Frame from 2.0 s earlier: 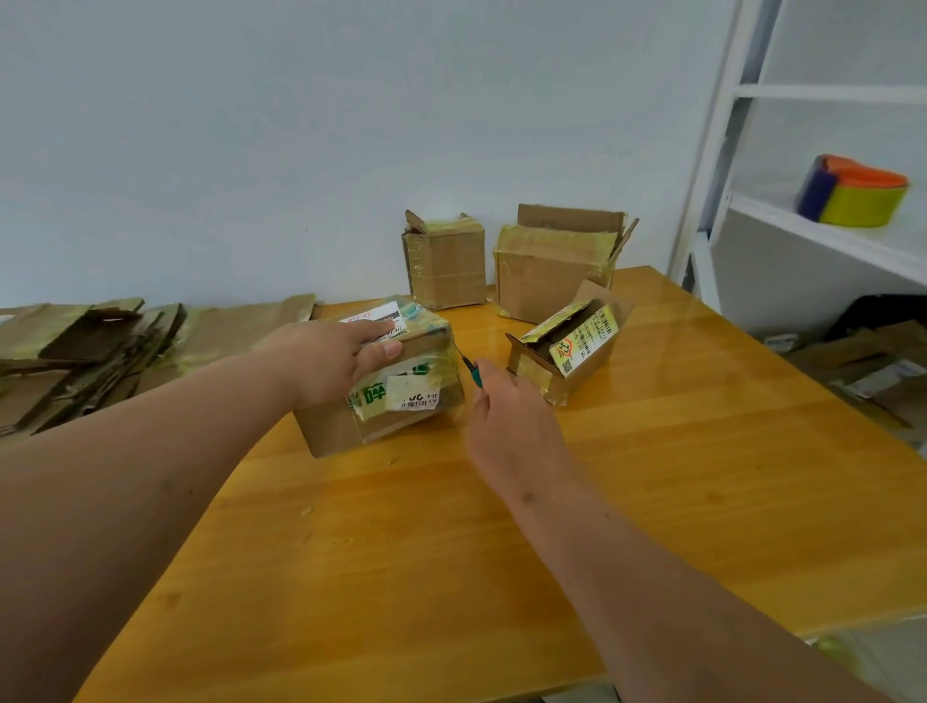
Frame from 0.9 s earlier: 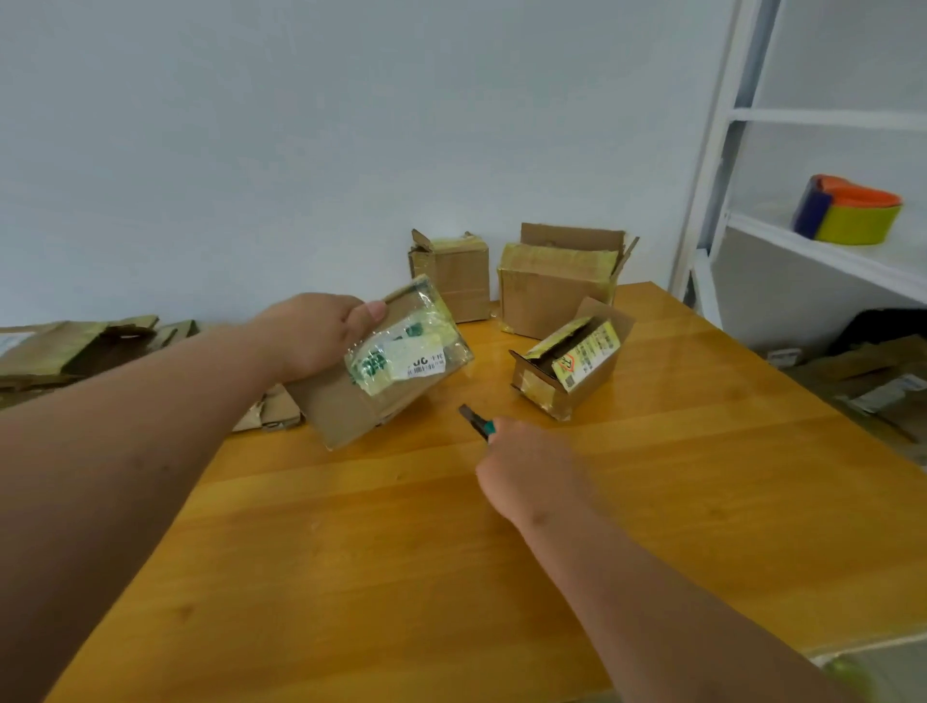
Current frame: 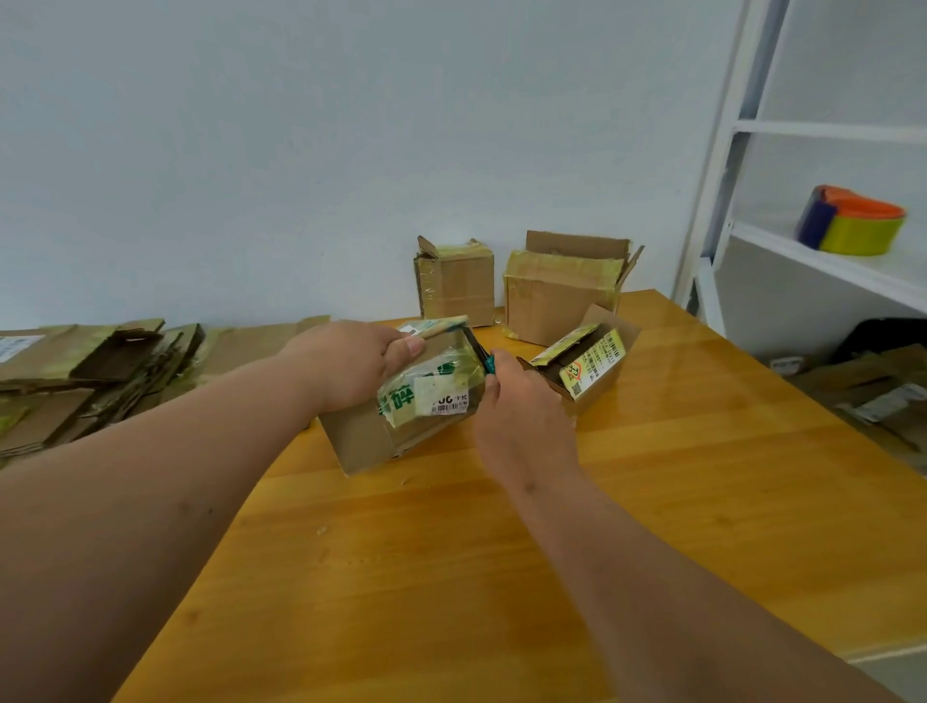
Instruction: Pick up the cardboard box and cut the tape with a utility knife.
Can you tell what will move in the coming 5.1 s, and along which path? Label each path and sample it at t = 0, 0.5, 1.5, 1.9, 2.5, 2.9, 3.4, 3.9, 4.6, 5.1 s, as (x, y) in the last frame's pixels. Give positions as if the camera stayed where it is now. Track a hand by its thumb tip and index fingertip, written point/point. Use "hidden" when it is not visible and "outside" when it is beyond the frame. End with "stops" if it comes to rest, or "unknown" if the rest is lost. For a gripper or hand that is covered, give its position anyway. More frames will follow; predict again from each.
cardboard box with green-printed tape and white label: (406, 394) (410, 397) (347, 455) (343, 453) (345, 451) (344, 452) (346, 454) (334, 460) (331, 464) (350, 457)
green and black utility knife: (487, 361) (505, 409) (477, 487) (488, 493) (463, 494) (445, 516) (435, 559) (426, 575) (416, 601) (591, 486)
left hand: (424, 333)/(415, 342) (426, 337)/(406, 345) (418, 423)/(374, 364) (387, 435)/(372, 385) (391, 427)/(373, 381) (377, 425)/(370, 379) (385, 422)/(366, 385) (347, 442)/(352, 398) (353, 451)/(347, 401) (349, 492)/(365, 415)
right hand: (497, 369)/(492, 348) (515, 411)/(512, 392) (469, 458)/(462, 417) (479, 443)/(463, 408) (466, 455)/(448, 425) (448, 474)/(433, 437) (424, 501)/(404, 465) (409, 515)/(385, 483) (402, 551)/(365, 531) (526, 471)/(510, 449)

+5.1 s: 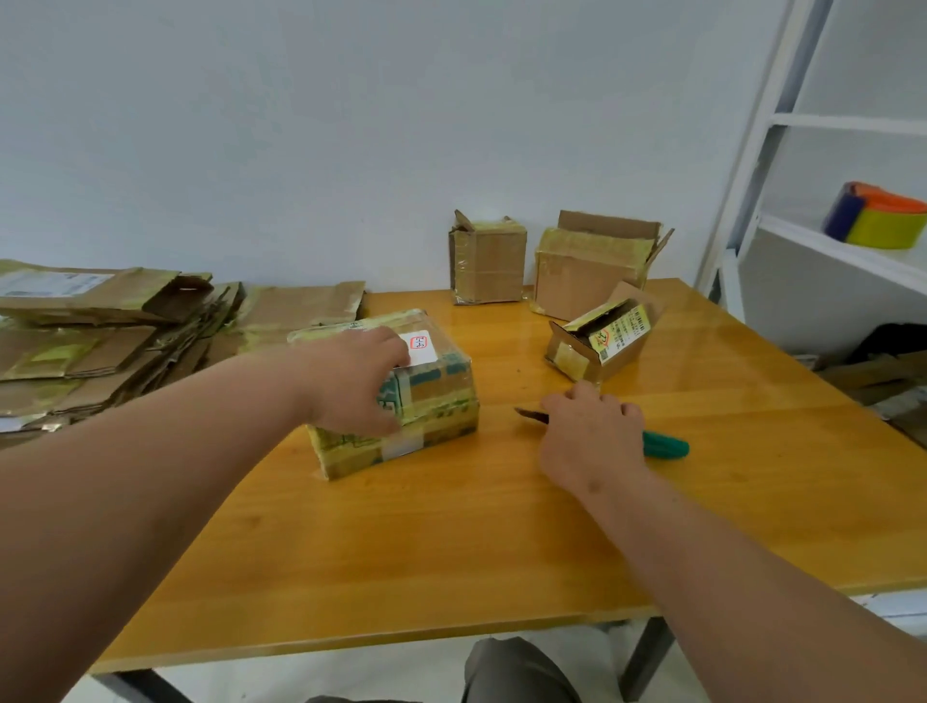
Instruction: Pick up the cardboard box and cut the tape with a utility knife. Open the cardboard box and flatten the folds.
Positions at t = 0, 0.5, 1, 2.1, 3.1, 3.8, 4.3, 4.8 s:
cardboard box with green-printed tape and white label: (398, 394) (399, 393) (391, 394) (393, 391) (393, 391) (385, 392) (390, 389) (375, 379)
left hand: (398, 423)/(412, 359) (383, 426)/(407, 371) (392, 428)/(408, 357) (381, 434)/(406, 350) (389, 426)/(390, 365) (370, 390)/(378, 364) (373, 361)/(350, 376) (345, 342)/(276, 327)
right hand: (556, 420)/(540, 402) (502, 431)/(489, 396) (469, 421)/(473, 399) (463, 385)/(480, 376) (456, 389)/(478, 372) (500, 362)/(494, 355) (418, 375)/(463, 355) (472, 368)/(470, 338)

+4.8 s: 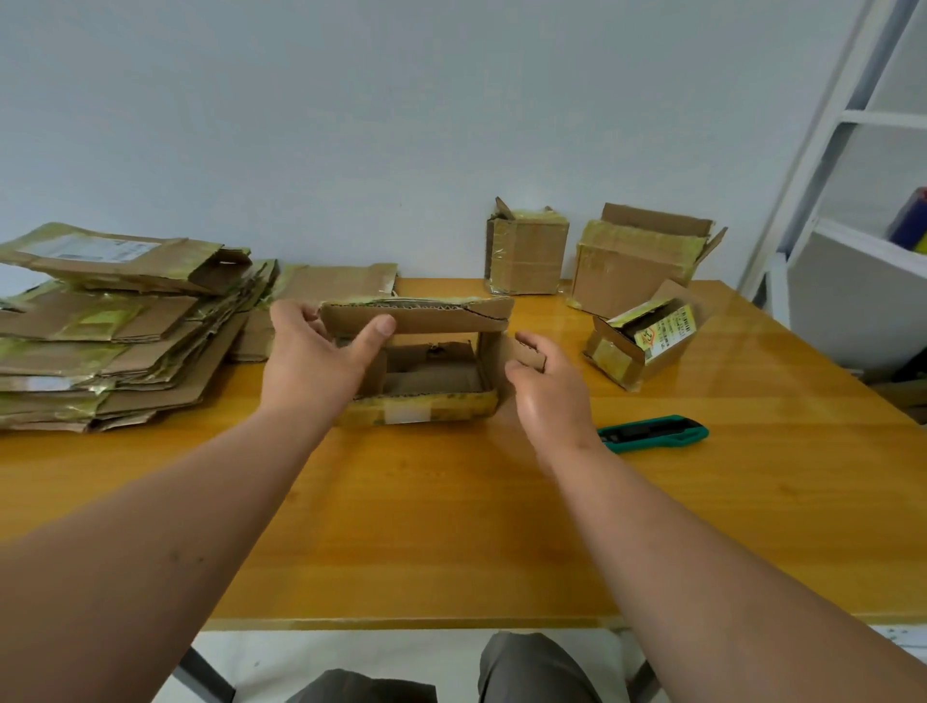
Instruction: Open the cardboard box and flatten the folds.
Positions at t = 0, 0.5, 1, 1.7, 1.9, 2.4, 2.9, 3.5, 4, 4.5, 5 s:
cardboard box with green-printed tape and white label: (417, 362) (438, 353) (447, 368) (431, 429) (422, 432) (423, 432) (415, 439) (411, 409) (379, 384) (390, 306) (336, 273)
left hand: (391, 323)/(322, 304) (389, 351)/(351, 290) (355, 361)/(404, 320) (423, 431)/(407, 400) (435, 434)/(405, 386) (428, 428)/(406, 381) (383, 426)/(352, 375) (300, 387)/(308, 331) (279, 327)/(240, 284) (342, 354)/(303, 300) (260, 276)/(289, 248)
right hand: (516, 358)/(514, 327) (528, 361)/(525, 324) (573, 360)/(550, 345) (489, 430)/(481, 373) (435, 438)/(455, 391) (431, 440)/(456, 397) (458, 423)/(454, 397) (487, 411)/(506, 366) (492, 378)/(496, 362) (449, 338)/(461, 328) (391, 300)/(405, 288)

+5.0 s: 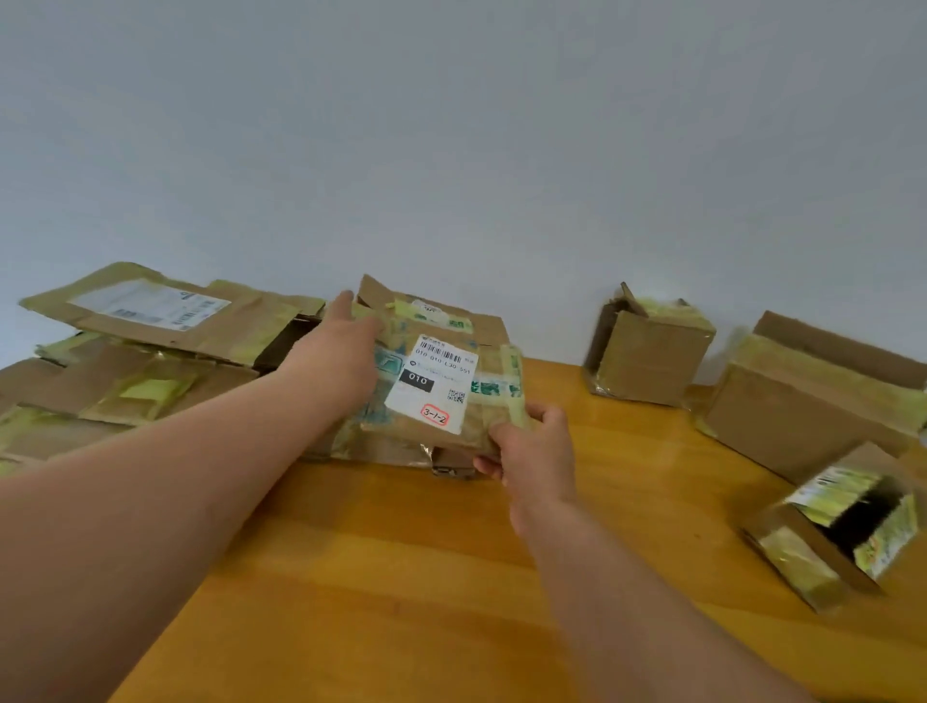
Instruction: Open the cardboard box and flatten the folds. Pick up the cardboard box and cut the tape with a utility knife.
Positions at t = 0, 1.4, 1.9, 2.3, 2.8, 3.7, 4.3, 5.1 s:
cardboard box with green-printed tape and white label: (432, 374) (413, 395) stops
green and black utility knife: outside outside outside outside outside outside outside (757, 699)
small narrow cardboard box with yellow tape: (837, 528) (837, 528) (757, 518) (661, 468) (523, 515) (499, 585) stops
left hand: (340, 366)/(378, 328) (620, 483)/(603, 426) (619, 517)/(611, 446) (641, 611)/(587, 419) (542, 633)/(553, 449) (558, 666)/(541, 498) (559, 693)/(564, 538) (558, 691)/(561, 534)
right hand: (494, 416)/(514, 403) (775, 538)/(819, 501) (805, 534)/(787, 546) (761, 469)/(762, 515) (630, 562)/(625, 538) outside/(737, 658) (641, 605)/(655, 587) (633, 592)/(637, 577)

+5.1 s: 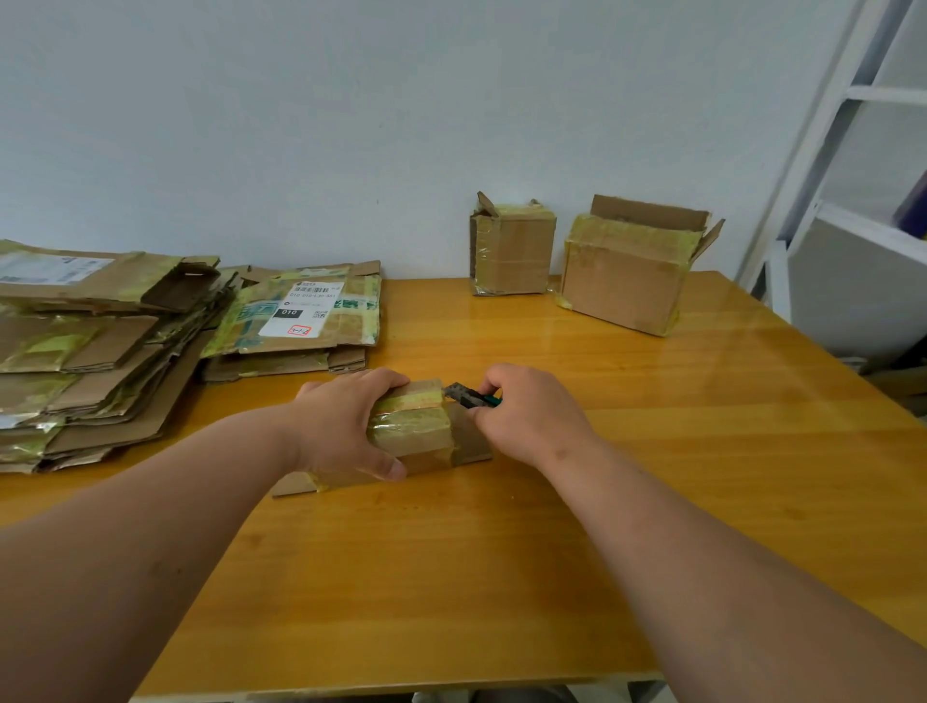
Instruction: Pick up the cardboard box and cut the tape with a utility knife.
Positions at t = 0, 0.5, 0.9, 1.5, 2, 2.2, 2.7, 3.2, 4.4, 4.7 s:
green and black utility knife: (478, 400) (482, 408) (491, 419) (479, 401) (472, 413) (476, 416) (493, 428) (531, 426) (540, 416) (529, 413)
small narrow cardboard box with yellow tape: (388, 435) (387, 436) (388, 436) (389, 437) (388, 436) (387, 437) (390, 433) (372, 420) (409, 444) (413, 445)
left hand: (410, 471)/(414, 378) (408, 467)/(414, 374) (409, 470)/(419, 372) (407, 470)/(417, 379) (408, 468)/(417, 375) (406, 468)/(419, 374) (416, 457)/(409, 364) (396, 454)/(364, 360) (434, 480)/(432, 384) (438, 479)/(432, 388)
right hand: (470, 405)/(475, 397) (465, 413)/(472, 410) (471, 421)/(478, 419) (483, 412)/(485, 410) (467, 418)/(473, 419) (468, 421)/(474, 420) (474, 436)/(480, 432) (511, 397)/(504, 382) (510, 422)/(503, 401) (508, 425)/(496, 417)

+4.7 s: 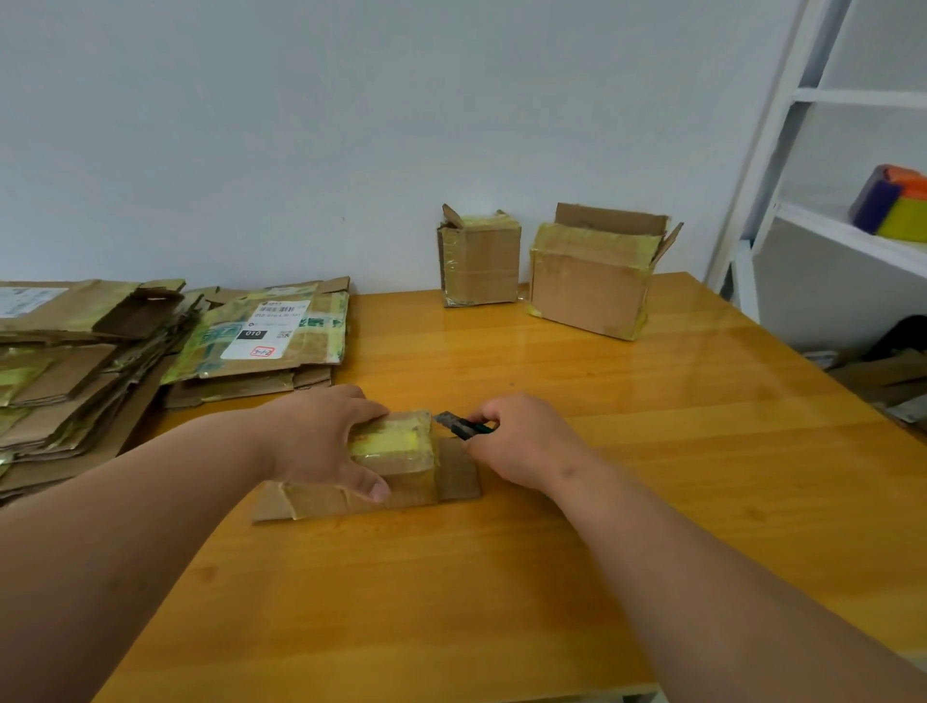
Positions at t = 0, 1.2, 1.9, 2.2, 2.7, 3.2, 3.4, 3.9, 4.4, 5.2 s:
green and black utility knife: (475, 429) (482, 429) (488, 482) (481, 481) (471, 477) (472, 508) (471, 525) (473, 507) (471, 508) (450, 517)
small narrow cardboard box with yellow tape: (368, 465) (354, 467) (349, 454) (354, 456) (369, 446) stops
left hand: (395, 499)/(394, 405) (399, 467)/(353, 397) (381, 443)/(361, 402) (368, 431)/(379, 384) (392, 415)/(401, 365) stops
right hand: (470, 439)/(460, 431) (466, 438)/(459, 435) (453, 442)/(444, 432) (450, 438)/(455, 442) (458, 433)/(464, 430) (439, 462)/(446, 466) (437, 477)/(450, 480) (436, 468)/(453, 454) (435, 464)/(450, 456) (412, 477)/(427, 480)

